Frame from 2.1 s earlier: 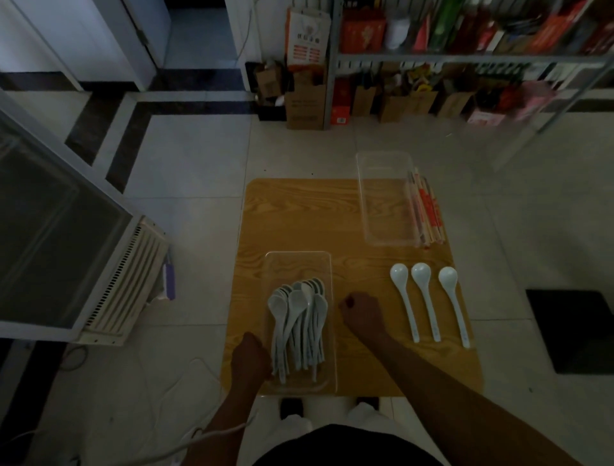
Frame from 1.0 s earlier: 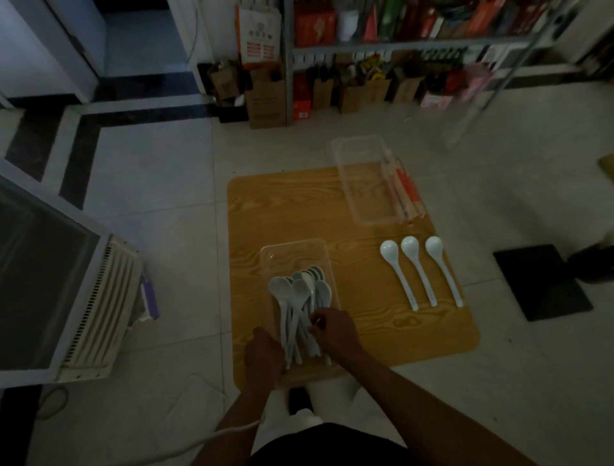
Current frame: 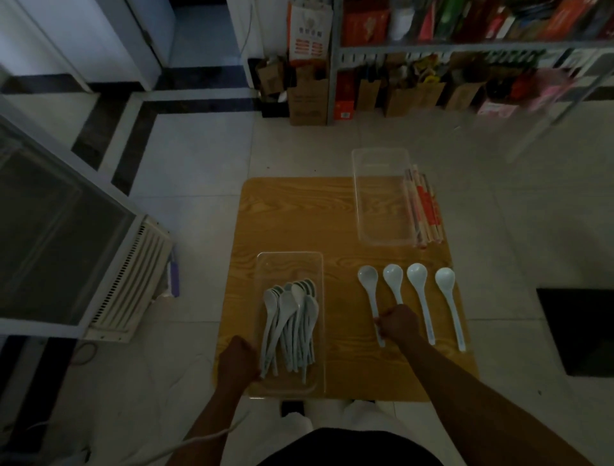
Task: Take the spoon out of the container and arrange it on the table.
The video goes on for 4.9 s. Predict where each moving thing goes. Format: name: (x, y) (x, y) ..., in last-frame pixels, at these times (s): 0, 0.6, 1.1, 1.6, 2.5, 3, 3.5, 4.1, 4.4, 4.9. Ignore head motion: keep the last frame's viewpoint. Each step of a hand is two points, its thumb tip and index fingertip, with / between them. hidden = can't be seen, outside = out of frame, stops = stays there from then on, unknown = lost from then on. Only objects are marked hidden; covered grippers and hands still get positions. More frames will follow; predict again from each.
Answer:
clear plastic container: (289, 325) (289, 325) (279, 321) (251, 314) stops
white ceramic spoon: (309, 330) (309, 330) (309, 330) (265, 319) (300, 284) (347, 303) (346, 290) stops
left hand: (253, 358)/(247, 354) (255, 336)/(250, 350) (242, 324)/(239, 330) (210, 314)/(208, 322) stops
right hand: (373, 318)/(377, 328) (372, 306)/(374, 309) (318, 322)/(316, 322) (253, 319)/(292, 301) (297, 282)/(294, 293) (347, 303)/(346, 311) (344, 286)/(349, 293) (260, 286)/(265, 296) (241, 312)/(258, 316) (255, 299)/(254, 309)

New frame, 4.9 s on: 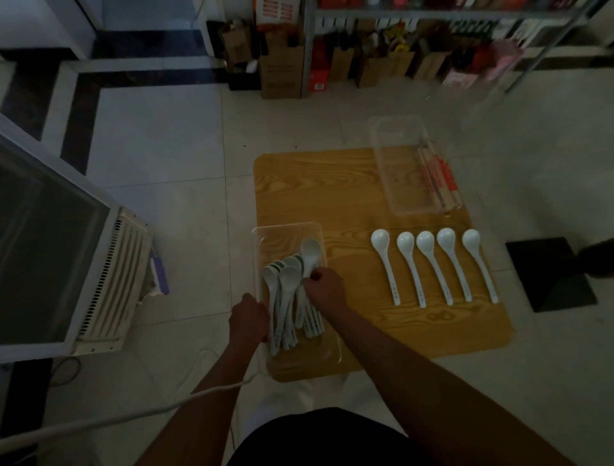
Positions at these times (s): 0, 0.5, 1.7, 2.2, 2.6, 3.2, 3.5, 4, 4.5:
white ceramic spoon: (307, 272) (367, 267) (363, 261) stops
white ceramic spoon: (285, 300) (285, 300) (285, 300) (287, 298) (301, 292) (379, 252) (385, 259) (377, 262) (380, 273)
right hand: (308, 281)/(313, 291) (362, 269)/(363, 276) (335, 245)/(335, 261) (276, 308)/(284, 314) (298, 310)/(301, 315) (374, 262)/(371, 270) (384, 267)/(385, 265) (378, 270)/(382, 275) (371, 253)/(374, 261)

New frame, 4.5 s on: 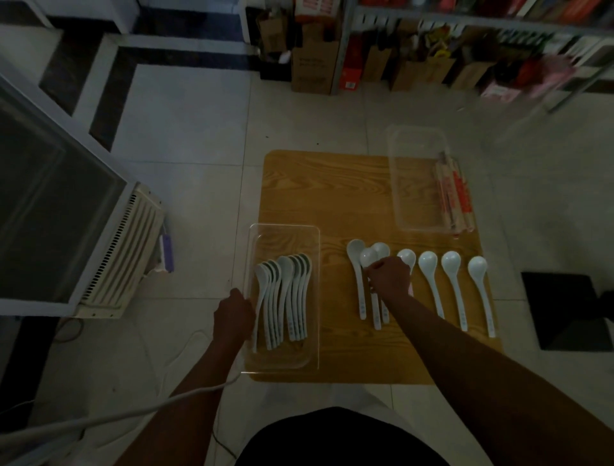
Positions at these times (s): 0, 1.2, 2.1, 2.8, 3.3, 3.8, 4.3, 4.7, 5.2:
white ceramic spoon: (284, 288) (292, 285) (393, 280) stops
white ceramic spoon: hidden hidden (287, 290) (287, 290) (287, 290) (287, 290) (282, 290) (282, 289) (342, 251)
right hand: (366, 267)/(368, 276) (290, 301)/(289, 308) (397, 290)/(397, 295) (394, 288)/(396, 292) (360, 263)/(360, 276) (285, 306)/(289, 312) (285, 304)/(284, 314) (276, 303)/(279, 313) (339, 266)/(337, 272)

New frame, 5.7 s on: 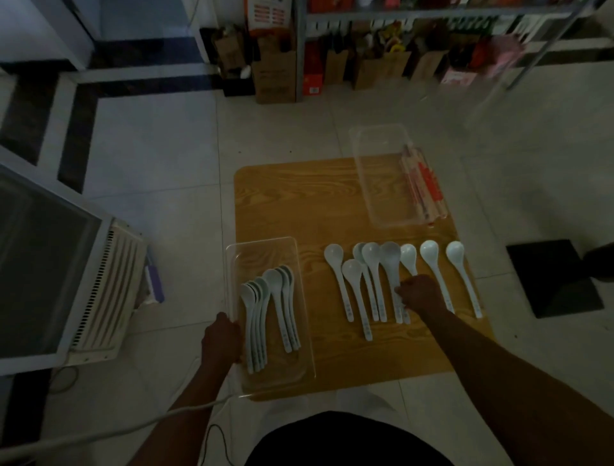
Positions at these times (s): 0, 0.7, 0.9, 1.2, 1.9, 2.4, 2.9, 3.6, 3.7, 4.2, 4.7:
white ceramic spoon: (278, 304) (278, 304) (278, 304) (278, 304) (278, 304) (274, 305) (312, 265) (414, 277) stops
left hand: (235, 323)/(230, 330) (238, 322)/(231, 328) (237, 322)/(231, 329) (237, 322)/(231, 329) (234, 323)/(233, 328) (235, 322)/(230, 327) (236, 322)/(231, 328) (243, 327)/(238, 332) (243, 327)/(239, 333) (247, 325)/(239, 334) (239, 319)/(226, 315)
right hand: (395, 286)/(398, 296) (390, 287)/(394, 294) (392, 287)/(396, 296) (374, 263)/(376, 274) (276, 310)/(278, 317) (272, 307)/(274, 314) (316, 276)/(316, 288) (413, 285)/(420, 293) (411, 285)/(419, 294) (409, 290)/(420, 295) (346, 274)/(353, 285)

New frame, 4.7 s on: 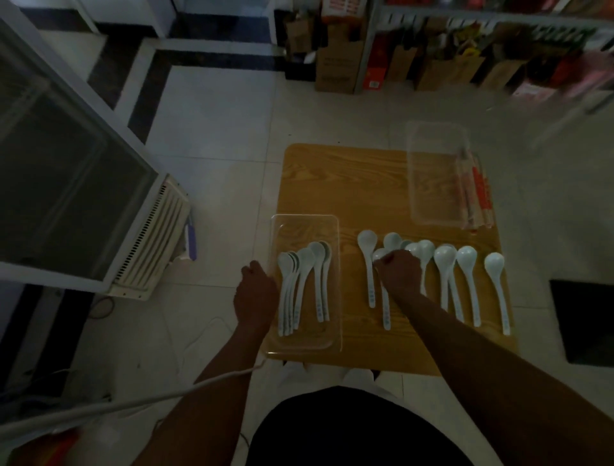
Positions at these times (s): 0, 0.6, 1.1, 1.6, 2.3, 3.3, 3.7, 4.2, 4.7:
clear plastic container: (304, 283) (304, 283) (304, 283) (327, 275) (335, 280) (333, 274) (333, 274) (333, 274) (329, 281)
white ceramic spoon: (318, 275) (315, 272) (318, 273) (342, 269) (474, 285) (463, 284) stops
white ceramic spoon: (284, 287) (287, 285) (304, 285) (324, 283) (320, 287) (401, 266) (401, 268) (398, 277) (398, 277)
left hand: (269, 278)/(257, 272) (292, 293)/(293, 295) (298, 286)/(302, 291) (319, 282)/(322, 288) (338, 287)/(338, 292) (411, 268)/(409, 273) (408, 263)/(407, 270) (395, 257)/(392, 263) (315, 279)/(310, 279)
right hand: (377, 259)/(381, 271) (310, 292)/(312, 294) (319, 291)/(321, 294) (343, 283)/(341, 292) (476, 310)/(478, 317) (466, 305)/(474, 309) (466, 306)/(474, 310) (466, 283)/(470, 292) (362, 269)/(371, 279)

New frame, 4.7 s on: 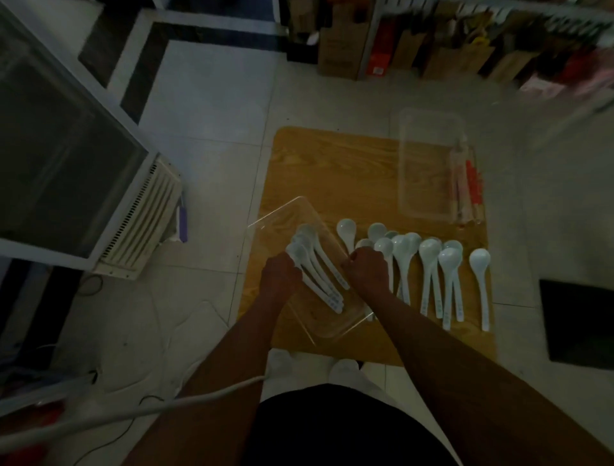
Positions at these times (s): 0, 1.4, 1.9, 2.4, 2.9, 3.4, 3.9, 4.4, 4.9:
white ceramic spoon: hidden (312, 262) (335, 234) (457, 288) (467, 282) (466, 282) (469, 288) stops
white ceramic spoon: (307, 277) (291, 269) (318, 234) (378, 261) (402, 266) (419, 267) (422, 281) (419, 282) (415, 283)
left hand: (295, 266)/(290, 266) (288, 279)/(294, 286) (316, 249)/(316, 254) (372, 276)/(374, 286) (398, 277)/(402, 284) (414, 278)/(417, 283) (413, 274)/(413, 280) (356, 249)/(357, 253) (311, 276)/(305, 279)
right hand: (343, 259)/(351, 269) (305, 274)/(304, 280) (335, 244)/(336, 255) (462, 291)/(462, 300) (467, 287)/(467, 293) (467, 285)/(473, 288) (468, 285)/(471, 287) (417, 255)/(414, 257) (339, 261)/(336, 267)

